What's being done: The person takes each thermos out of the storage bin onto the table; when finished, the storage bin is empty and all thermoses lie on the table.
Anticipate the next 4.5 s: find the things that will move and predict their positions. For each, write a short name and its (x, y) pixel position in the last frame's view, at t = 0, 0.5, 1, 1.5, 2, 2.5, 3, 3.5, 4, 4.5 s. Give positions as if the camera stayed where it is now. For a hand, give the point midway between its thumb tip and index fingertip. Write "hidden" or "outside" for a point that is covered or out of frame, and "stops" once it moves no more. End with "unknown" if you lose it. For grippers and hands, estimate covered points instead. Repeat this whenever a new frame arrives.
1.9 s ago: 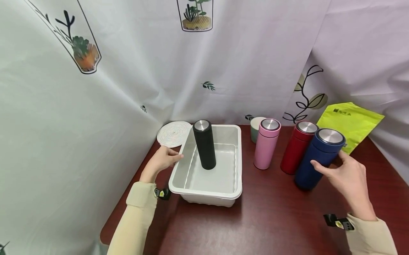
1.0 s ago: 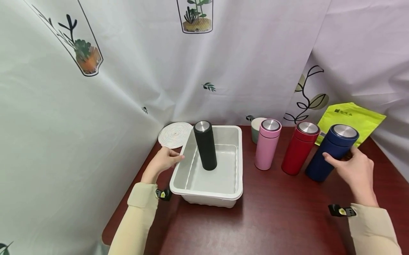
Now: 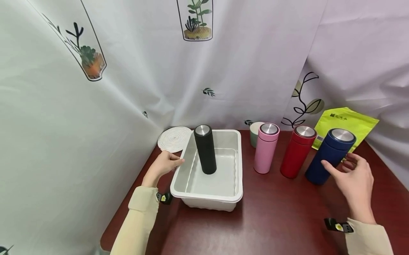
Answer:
right hand: (339, 159) (324, 162) (301, 158) (277, 158) (259, 158) (244, 155) (235, 152) (229, 147) (224, 142) (213, 144)

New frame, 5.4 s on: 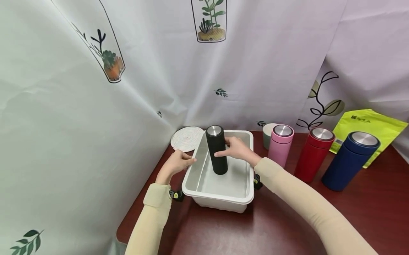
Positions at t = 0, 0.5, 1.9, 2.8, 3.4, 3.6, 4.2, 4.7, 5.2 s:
black thermos: (217, 150) (218, 150) (232, 141) (254, 137) (277, 140) (282, 143) (298, 154) (311, 162) (329, 170)
right hand: (214, 148) (214, 148) (229, 141) (251, 138) (273, 143) (279, 147) (296, 158) (310, 168) (329, 174)

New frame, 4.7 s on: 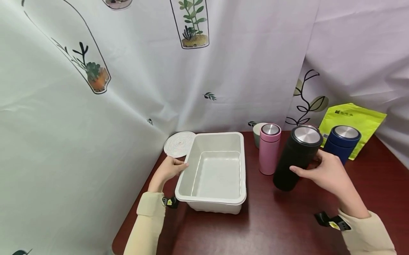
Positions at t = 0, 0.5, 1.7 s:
black thermos: (297, 158) (315, 165) (361, 176)
right hand: (296, 164) (315, 169) (361, 180)

